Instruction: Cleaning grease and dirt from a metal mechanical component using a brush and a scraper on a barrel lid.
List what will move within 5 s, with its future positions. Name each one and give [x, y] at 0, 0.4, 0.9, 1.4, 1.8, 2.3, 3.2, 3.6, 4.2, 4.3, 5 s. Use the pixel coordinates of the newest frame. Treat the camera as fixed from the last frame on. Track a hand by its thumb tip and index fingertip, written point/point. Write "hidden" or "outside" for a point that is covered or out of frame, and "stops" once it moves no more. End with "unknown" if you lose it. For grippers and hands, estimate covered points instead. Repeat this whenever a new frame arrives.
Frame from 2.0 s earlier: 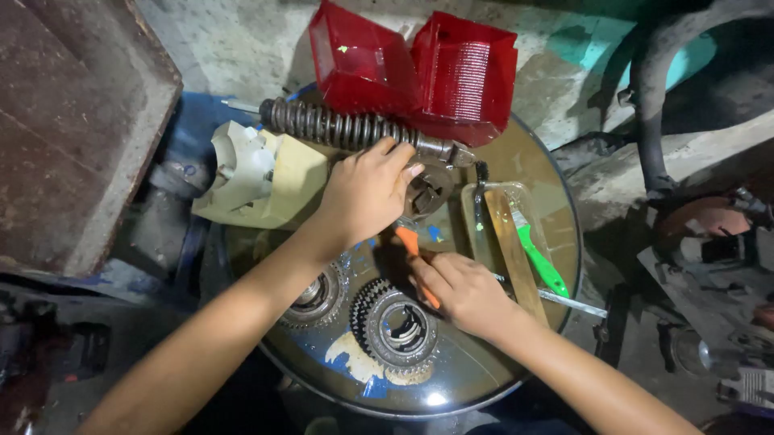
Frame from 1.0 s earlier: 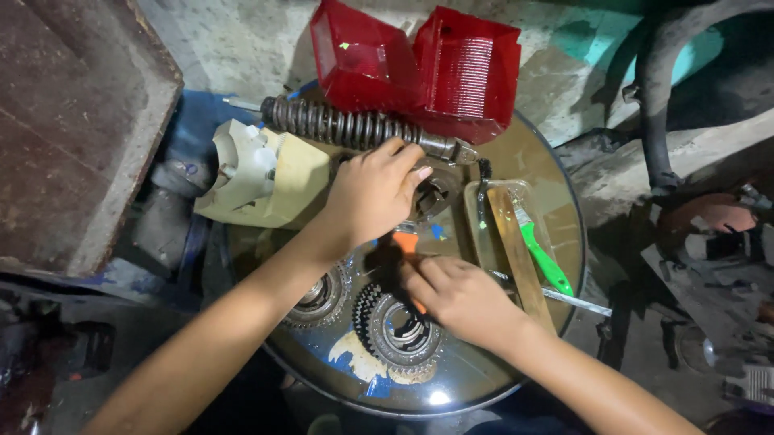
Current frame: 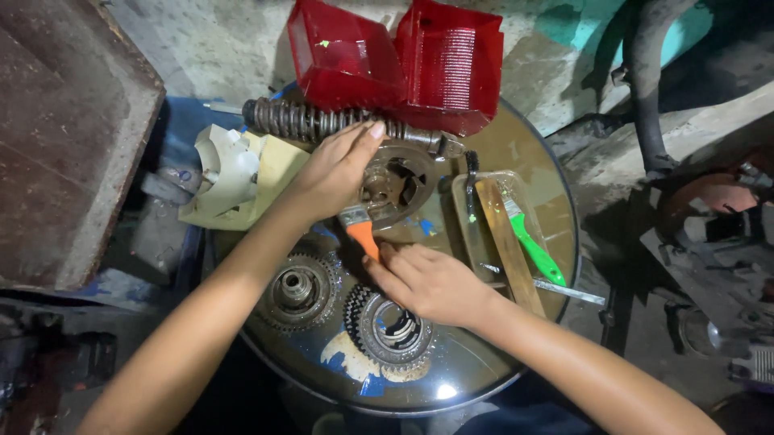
rusty round metal clutch plate: [385, 184] [386, 183] [384, 183] [392, 185] [398, 187] [398, 188] [402, 188] [399, 185] [391, 187] stops
orange-handled paintbrush: [366, 242] [378, 237] [401, 241] [400, 238] [408, 241] [417, 234] [430, 221] [421, 222] [423, 221] [420, 229] [423, 212]
left hand: [376, 126]/[389, 131] [375, 128]/[385, 136] [380, 138]/[384, 146] [393, 146]/[391, 155] [400, 159]/[401, 160] [401, 159]/[400, 159] [410, 159]/[410, 158] [404, 160]/[405, 163] [392, 149]/[394, 150] [390, 149]/[394, 153] [387, 144]/[390, 149]
right hand: [385, 285]/[370, 263] [394, 284]/[380, 261] [416, 275]/[405, 256] [414, 273]/[406, 255] [423, 278]/[413, 261] [424, 270]/[421, 253] [441, 260]/[430, 243] [431, 271]/[423, 253] [432, 261]/[424, 243] [423, 264]/[420, 246] [435, 250]/[432, 235]

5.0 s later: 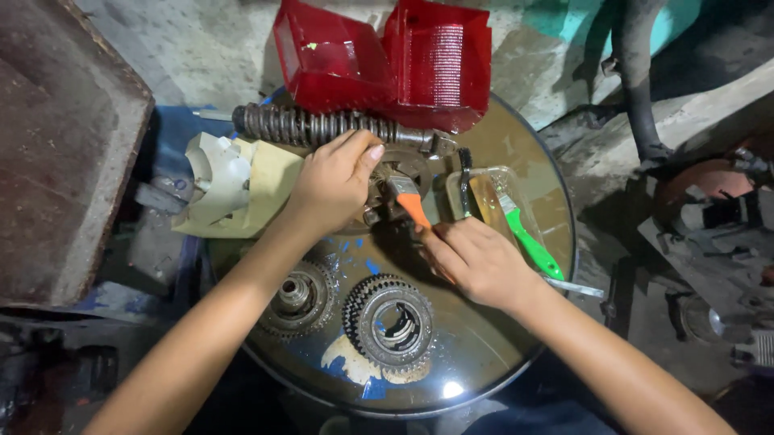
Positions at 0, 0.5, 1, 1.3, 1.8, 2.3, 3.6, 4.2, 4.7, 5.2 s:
rusty round metal clutch plate: [380, 188] [375, 189] [379, 189] [381, 190] [396, 193] [407, 198] [388, 192] [364, 180] stops
orange-handled paintbrush: [416, 213] [407, 237] [406, 236] [429, 220] [449, 227] [452, 237] [448, 236] [409, 223] stops
left hand: [377, 146]/[381, 151] [372, 146]/[375, 149] [380, 150]/[382, 150] [387, 161]/[388, 155] [402, 198]/[404, 175] [409, 212]/[413, 189] [396, 181]/[402, 147] [371, 148]/[364, 141] stops
right hand: [429, 251]/[425, 236] [414, 267]/[413, 253] [409, 266]/[406, 249] [437, 254]/[434, 237] [458, 250]/[451, 238] [470, 261]/[461, 252] [464, 262]/[457, 251] [418, 254]/[413, 237] stops

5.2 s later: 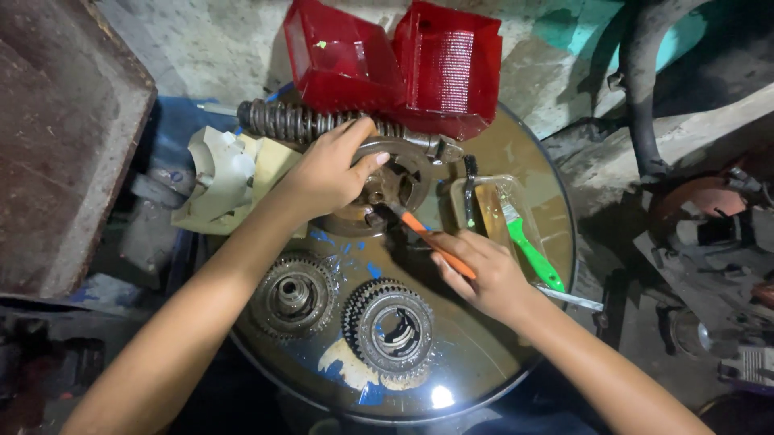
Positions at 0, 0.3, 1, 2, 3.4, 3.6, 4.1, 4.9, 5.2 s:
orange-handled paintbrush: [417, 227] [418, 226] [428, 230] [556, 217] [502, 239] stops
small black wire brush: [555, 295] [555, 295] [555, 295] [555, 295] [555, 295] [555, 295] [555, 295] [556, 259] [567, 258]
left hand: [382, 154]/[374, 146] [387, 154]/[378, 145] [384, 159]/[376, 147] [369, 151]/[355, 145] [369, 149]/[361, 141] [370, 148]/[362, 139] [365, 148]/[350, 144] [366, 148]/[351, 144] [364, 147]/[342, 148]
right hand: [429, 257]/[421, 239] [429, 255]/[425, 240] [436, 253]/[431, 239] [567, 238]/[561, 219] [466, 159]/[476, 156] [466, 161]/[477, 158] [549, 266]/[569, 262] [597, 270]/[586, 270] [651, 255]/[657, 255]

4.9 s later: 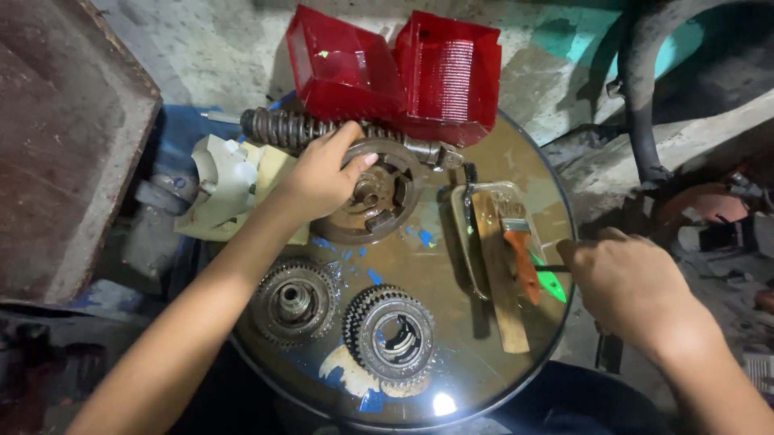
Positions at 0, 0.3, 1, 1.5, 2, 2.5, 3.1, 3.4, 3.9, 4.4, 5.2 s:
small black wire brush: [556, 268] [572, 267] [436, 192] [421, 195] [398, 210] [401, 209] [399, 207] [398, 209] [398, 207] [394, 199] [395, 210]
right hand: [598, 278]/[587, 278] [652, 263]/[657, 263] [471, 242]/[475, 207] [451, 238]/[461, 205] [426, 228]/[427, 231] [421, 215]/[419, 229] [421, 223]/[420, 235] [420, 224]/[420, 237] [419, 224]/[419, 236] [415, 211]/[413, 225] [414, 225]/[411, 240]

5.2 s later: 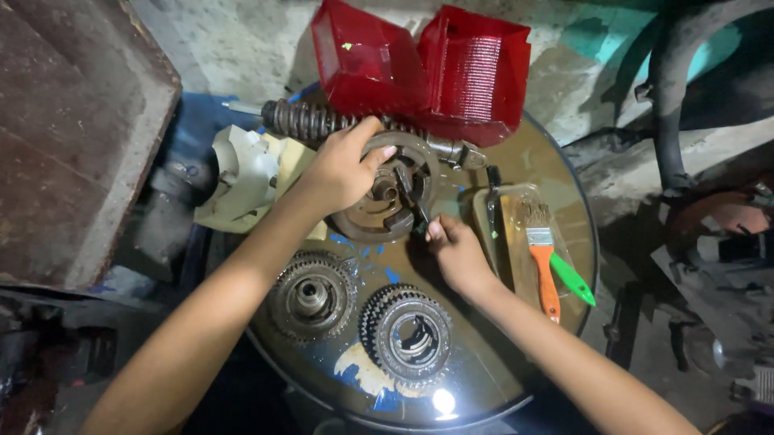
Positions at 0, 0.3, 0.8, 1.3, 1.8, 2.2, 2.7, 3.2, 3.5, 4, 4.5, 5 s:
small black wire brush: [420, 211] [418, 213] [414, 201] [418, 212] [419, 211] [419, 212] [416, 203] [414, 200] [415, 201] [417, 204] [419, 207] [537, 213]
left hand: [387, 151]/[383, 143] [386, 151]/[383, 138] [383, 152]/[376, 136] [382, 151]/[376, 137] [380, 151]/[376, 136] [380, 153]/[376, 140] [379, 152]/[373, 138] [379, 155]/[374, 143] [381, 156]/[378, 142] [380, 156]/[374, 143] [375, 155]/[371, 142] [377, 157]/[363, 152]
right hand: [432, 225]/[427, 241] [431, 227]/[427, 242] [423, 216]/[422, 228] [429, 227]/[427, 241] [433, 225]/[429, 238] [433, 221]/[430, 235] [431, 218]/[428, 231] [426, 214]/[422, 227] [429, 216]/[426, 228] [429, 225]/[425, 235] [435, 222]/[431, 236] [555, 226]/[560, 238]

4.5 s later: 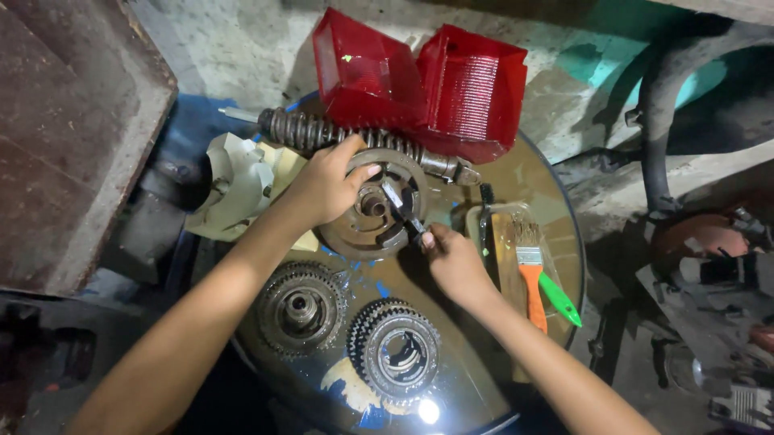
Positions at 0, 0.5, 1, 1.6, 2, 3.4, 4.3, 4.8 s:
rusty round metal clutch plate: [371, 203] [371, 207] [386, 216] [408, 197] [412, 210] [395, 231] [393, 231] [401, 238]
small black wire brush: [412, 221] [528, 233] [547, 248] [553, 241] [555, 240] [557, 235] [548, 249] [535, 260]
left hand: [371, 169]/[367, 155] [373, 172]/[359, 166] [391, 191]/[381, 172] [405, 202]/[404, 189] [408, 216]/[416, 220] [403, 270]/[431, 248] [404, 282]/[426, 261] [405, 248]/[407, 218]
right hand: [427, 237]/[423, 250] [546, 247]/[549, 258] [565, 267]/[568, 271] [566, 261]/[564, 257] [570, 257]/[570, 257] [570, 256]/[575, 258] [567, 274]/[564, 269] [544, 298]/[554, 249]

